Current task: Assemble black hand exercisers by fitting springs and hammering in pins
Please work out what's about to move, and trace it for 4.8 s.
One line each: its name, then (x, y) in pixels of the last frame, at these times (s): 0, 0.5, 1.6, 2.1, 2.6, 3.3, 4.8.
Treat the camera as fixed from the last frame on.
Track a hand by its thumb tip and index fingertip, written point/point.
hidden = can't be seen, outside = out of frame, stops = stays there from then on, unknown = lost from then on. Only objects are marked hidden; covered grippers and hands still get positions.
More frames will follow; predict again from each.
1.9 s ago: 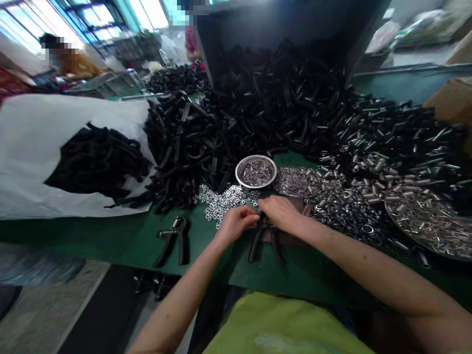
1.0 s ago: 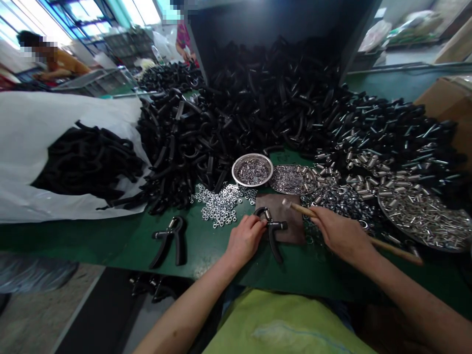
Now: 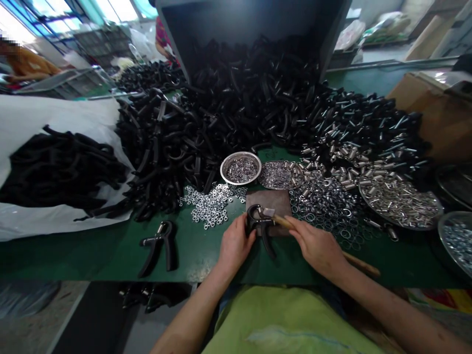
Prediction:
wooden-handled hammer: (313, 239) (355, 202) stops
black hand exerciser: (260, 229) (254, 217) (267, 220) stops
left hand: (252, 231)/(251, 216) (262, 222)/(262, 215) (266, 188)/(267, 188) (274, 175)/(274, 178) (273, 181)/(269, 184) (254, 214)/(252, 216) (265, 214)/(262, 213)
right hand: (293, 232)/(286, 219) (345, 207)/(341, 192) (282, 175)/(282, 176) (279, 171)/(279, 169) (277, 176)/(274, 175) (261, 199)/(259, 201) (331, 192)/(334, 187)

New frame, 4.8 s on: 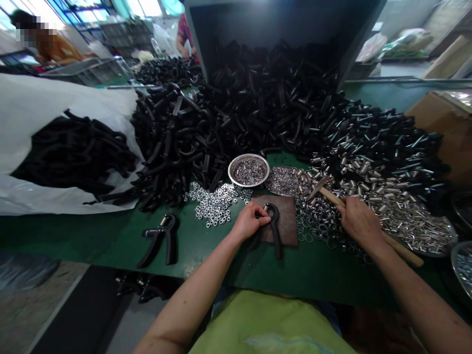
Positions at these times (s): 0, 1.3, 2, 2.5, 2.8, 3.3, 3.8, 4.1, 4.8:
wooden-handled hammer: (361, 220) (312, 244) (337, 242) (329, 239) (325, 237) (327, 235) (344, 248) stops
black hand exerciser: (268, 226) (267, 227) (245, 214) (201, 222) (158, 240) (157, 235) stops
black handle with adjuster knob: hidden hidden hidden hidden hidden hidden (279, 149) (237, 178) (227, 221)
left hand: (269, 219)/(267, 218) (260, 234)/(257, 230) (252, 222)/(254, 226) (197, 227)/(195, 226) (150, 231)/(148, 229) (273, 150)/(272, 148) (280, 142)/(283, 140) (241, 180)/(238, 169) (224, 224)/(226, 220)
right hand: (339, 205)/(341, 200) (303, 241)/(283, 223) (336, 238)/(326, 219) unknown

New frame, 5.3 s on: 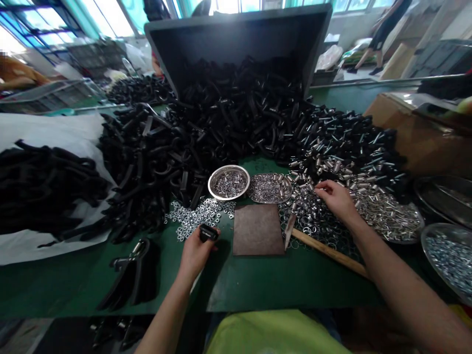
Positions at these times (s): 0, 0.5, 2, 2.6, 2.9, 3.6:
black handle with adjuster knob: (207, 236) (238, 234) (257, 254) (249, 241) (255, 245) (255, 233)
small metal spring: (316, 189) (291, 212) (267, 232) (253, 217) hidden hidden
left hand: (219, 234)/(216, 231) (257, 233)/(252, 227) (276, 257)/(268, 254) (245, 217)/(261, 232) (254, 220)/(266, 238) (265, 231)/(264, 236)
right hand: (316, 190)/(318, 189) (291, 213)/(290, 208) (264, 211)/(262, 215) (263, 209)/(262, 213) (258, 222)/(257, 225) (262, 229)/(260, 232)

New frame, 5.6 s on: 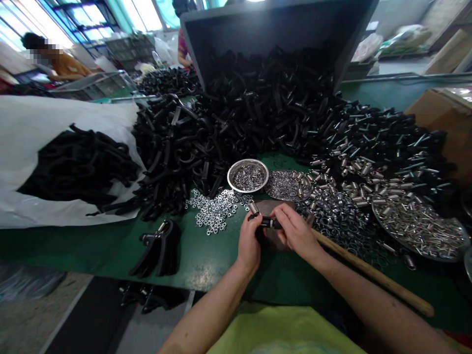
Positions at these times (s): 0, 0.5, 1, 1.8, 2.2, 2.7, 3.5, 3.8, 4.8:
black handle with adjuster knob: (264, 224) (262, 224) (264, 225) (270, 231) (271, 229) (271, 229) (272, 231) (265, 222) (262, 221)
small metal spring: (254, 208) (250, 207) (254, 209) (278, 217) stops
right hand: (275, 213)/(270, 217) (272, 225)/(268, 214) (274, 224)/(269, 217) (257, 180)/(257, 182) (254, 175)/(256, 176) (273, 217)/(268, 214) (278, 182)/(278, 184) (281, 180)/(283, 182) (275, 218)/(271, 219)

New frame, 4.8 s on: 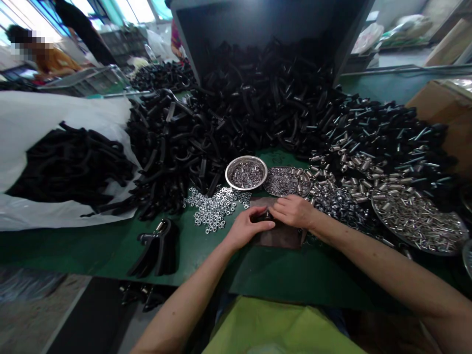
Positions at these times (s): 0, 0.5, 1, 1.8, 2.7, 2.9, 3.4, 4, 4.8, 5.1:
wooden-handled hammer: (313, 234) (344, 244) (345, 244) (352, 250) (364, 247) stops
black handle with adjuster knob: (261, 218) (268, 226) (267, 226) (267, 225) (291, 245) (291, 244) (291, 234) (288, 254) (272, 255) (275, 259)
black hooked handle: hidden hidden hidden hidden hidden (203, 153) (212, 182) (261, 231) (254, 235) (258, 242)
small metal spring: (277, 214) (277, 215) (277, 215) (273, 212) (283, 213) (282, 213) (285, 211) (276, 220) (270, 223) (270, 232)
left hand: (274, 226)/(269, 210) (276, 239)/(267, 218) (275, 238)/(266, 219) (274, 236)/(263, 218) (204, 155)/(205, 144) (211, 153)/(210, 145) (215, 164)/(208, 163) (291, 243)/(270, 220) (275, 249)/(259, 211) (275, 256)/(264, 219)
right hand: (274, 215)/(270, 216) (305, 226)/(303, 218) (320, 229)/(316, 222) (319, 233)/(318, 219) (283, 223)/(283, 225) (284, 222)/(283, 223) (294, 210)/(286, 212) (285, 227)/(279, 232) (264, 228)/(267, 233) (265, 233)/(266, 232)

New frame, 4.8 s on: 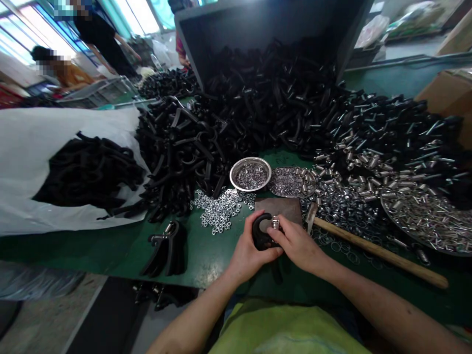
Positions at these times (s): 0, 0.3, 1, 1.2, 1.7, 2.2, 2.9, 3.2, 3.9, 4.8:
wooden-handled hammer: (369, 246) (369, 246) (369, 246) (369, 246) (369, 246) (369, 246) (387, 247) (332, 240) (336, 267) (362, 265)
black handle with adjuster knob: (277, 256) (281, 259) (283, 247) (283, 247) (283, 247) (282, 252) (283, 247) (283, 248) (280, 252) (269, 231)
black hooked handle: (259, 236) (263, 242) (261, 238) (261, 238) (261, 238) (262, 241) (265, 231) (264, 234) (264, 233) (287, 240)
left hand: (280, 249)/(263, 212) (280, 257)/(269, 220) (249, 182)/(250, 181) (249, 175)/(251, 175) (252, 184)/(252, 178) (269, 226)/(268, 229) (274, 233)/(273, 234) (272, 235)/(274, 231) (265, 238)/(263, 237) (286, 247)/(284, 231)
right hand: (269, 228)/(272, 233) (270, 233)/(271, 232) (261, 179)/(263, 181) (256, 177)/(257, 178) (273, 195)/(270, 196) (272, 216)/(269, 216) (324, 220)/(324, 217) (295, 221)/(287, 213) (298, 244)/(288, 231) (302, 194)/(297, 193)

